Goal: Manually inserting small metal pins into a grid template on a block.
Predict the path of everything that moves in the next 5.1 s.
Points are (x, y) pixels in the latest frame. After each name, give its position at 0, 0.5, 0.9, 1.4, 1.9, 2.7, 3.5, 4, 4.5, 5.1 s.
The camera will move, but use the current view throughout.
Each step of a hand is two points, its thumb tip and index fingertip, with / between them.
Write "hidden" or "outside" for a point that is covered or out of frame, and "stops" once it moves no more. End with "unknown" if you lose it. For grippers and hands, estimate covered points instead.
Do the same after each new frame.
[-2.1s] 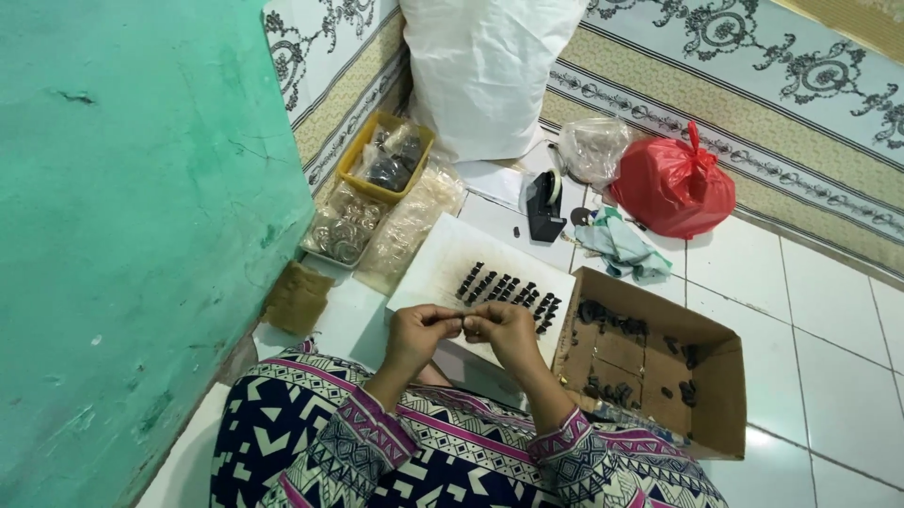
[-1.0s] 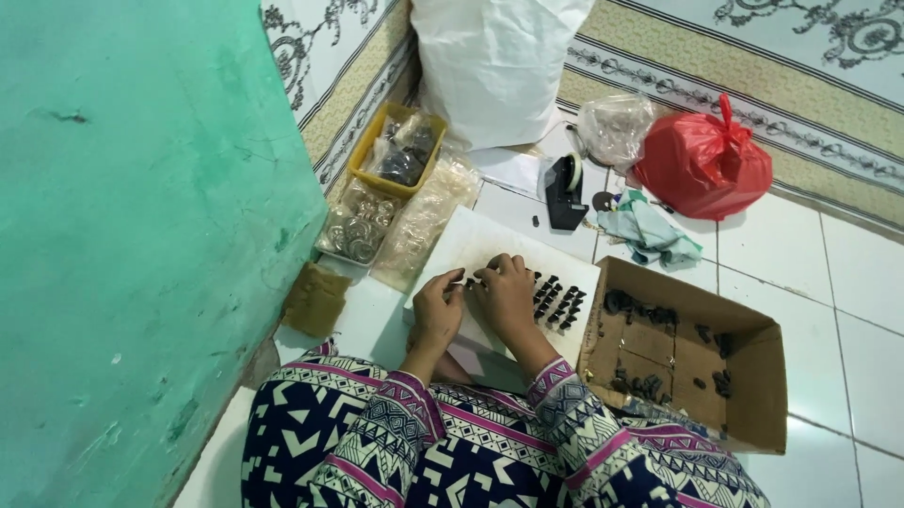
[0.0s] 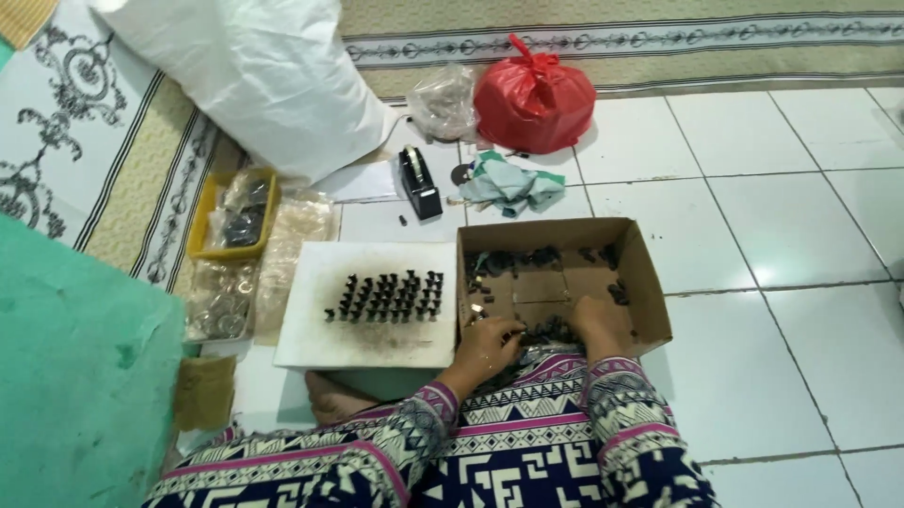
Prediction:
small black pin clip: hidden hidden (538, 301) (471, 338) (394, 383) (372, 358) (328, 326) (314, 294) (320, 304) (322, 308)
left hand: (514, 336)/(521, 330) (546, 317)/(552, 310) (532, 314)/(542, 296) (461, 352)/(462, 338) (377, 401)/(381, 385) (362, 373)/(360, 362) (316, 338)/(315, 327) (285, 309)/(282, 294) (289, 304)/(290, 290) (308, 312)/(307, 299)
right hand: (576, 314)/(581, 315) (565, 313)/(564, 317) (543, 308)/(541, 301) (479, 346)/(475, 343) (404, 387)/(403, 387) (375, 362)/(377, 358) (329, 333)/(331, 325) (314, 289)/(317, 288) (317, 298)/(320, 295) (404, 284)/(406, 276)

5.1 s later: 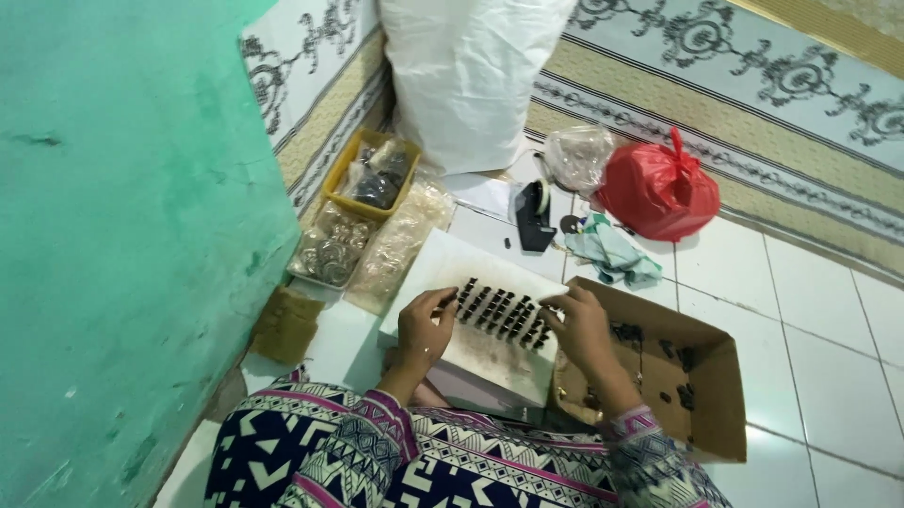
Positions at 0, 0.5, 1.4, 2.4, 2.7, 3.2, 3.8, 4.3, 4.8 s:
small black pin clip: hidden hidden hidden (522, 404) (515, 400) (517, 391) (513, 392) (509, 386) (480, 352)
left hand: (453, 302)/(454, 290) (570, 395)/(575, 391) (609, 392)/(619, 375) (514, 412)/(518, 403) (508, 407)/(508, 394) (509, 398)/(504, 388) (505, 398)/(500, 388) (502, 392)/(498, 384) (477, 356)/(471, 348)
right hand: (541, 313)/(544, 306) (620, 394)/(627, 406) (614, 383)/(616, 383) (529, 405)/(522, 408) (527, 405)/(522, 406) (527, 396)/(528, 394) (525, 393)/(522, 394) (518, 391)/(516, 385) (483, 353)/(483, 350)

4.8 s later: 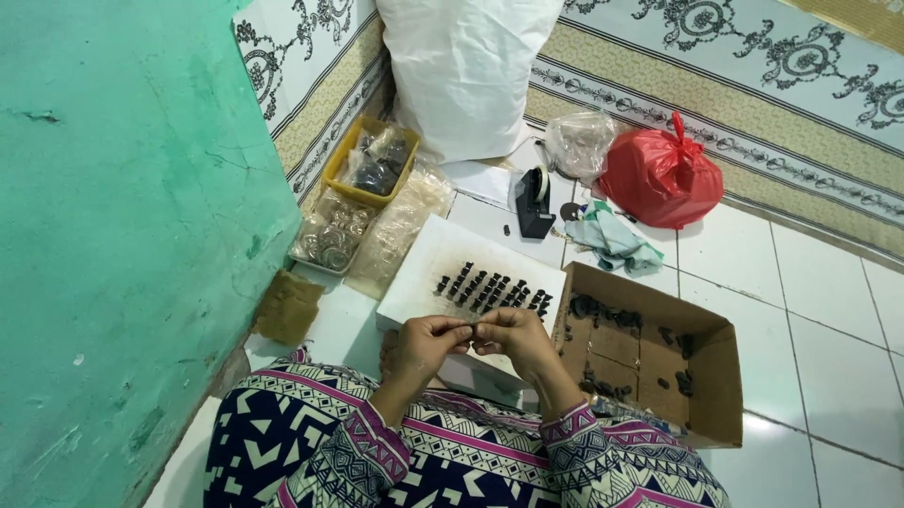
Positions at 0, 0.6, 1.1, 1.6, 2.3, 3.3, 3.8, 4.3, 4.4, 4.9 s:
small black pin clip: (472, 327) (457, 265) (448, 269) stops
small black pin clip: hidden hidden hidden hidden hidden hidden (627, 364) (545, 372) (528, 374) (504, 363)
left hand: (469, 331)/(464, 324) (442, 269)/(442, 261) (439, 265)/(442, 251) (447, 265)/(446, 250) (606, 384)/(612, 382) (603, 377)/(606, 367) (619, 362)/(611, 350) (538, 372)/(541, 368) (519, 375)/(525, 372) (490, 365)/(490, 357)
right hand: (475, 328)/(476, 326) (464, 264)/(465, 259) (456, 264)/(456, 263) (543, 269)/(541, 259) (616, 381)/(621, 379) (620, 375)/(622, 358) (630, 361)/(629, 350) (546, 374)/(545, 368) (525, 378)/(525, 372) (509, 367)/(509, 363)

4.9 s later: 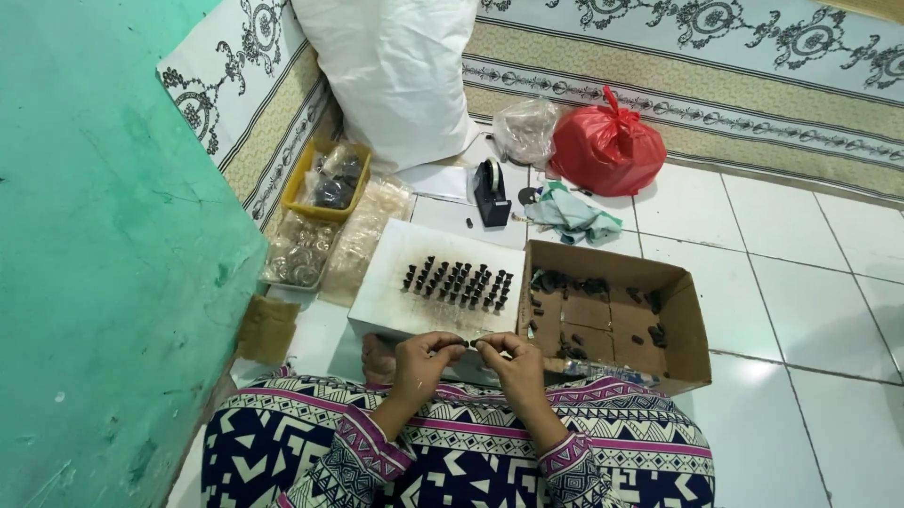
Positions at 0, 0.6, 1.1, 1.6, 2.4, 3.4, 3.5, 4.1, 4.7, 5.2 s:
small black pin clip: (472, 344) (465, 347) (450, 315) (431, 257) (421, 258) stops
small black pin clip: hidden hidden hidden hidden hidden hidden hidden hidden (571, 326) (487, 352)
left hand: (461, 348)/(460, 342) (458, 350)/(459, 345) (441, 323)/(439, 314) (420, 266)/(421, 257) (403, 253)/(410, 243) (557, 341)/(562, 334) (579, 344)/(583, 341) (578, 336)/(580, 334) (565, 332)/(566, 328) (481, 363)/(481, 352)
right hand: (477, 347)/(478, 344) (471, 350)/(472, 348) (456, 319)/(455, 316) (433, 264)/(436, 260) (427, 254)/(425, 254) (611, 350)/(615, 344) (601, 350)/(604, 346) (594, 336)/(595, 339) (578, 335)/(580, 326) (497, 354)/(492, 355)

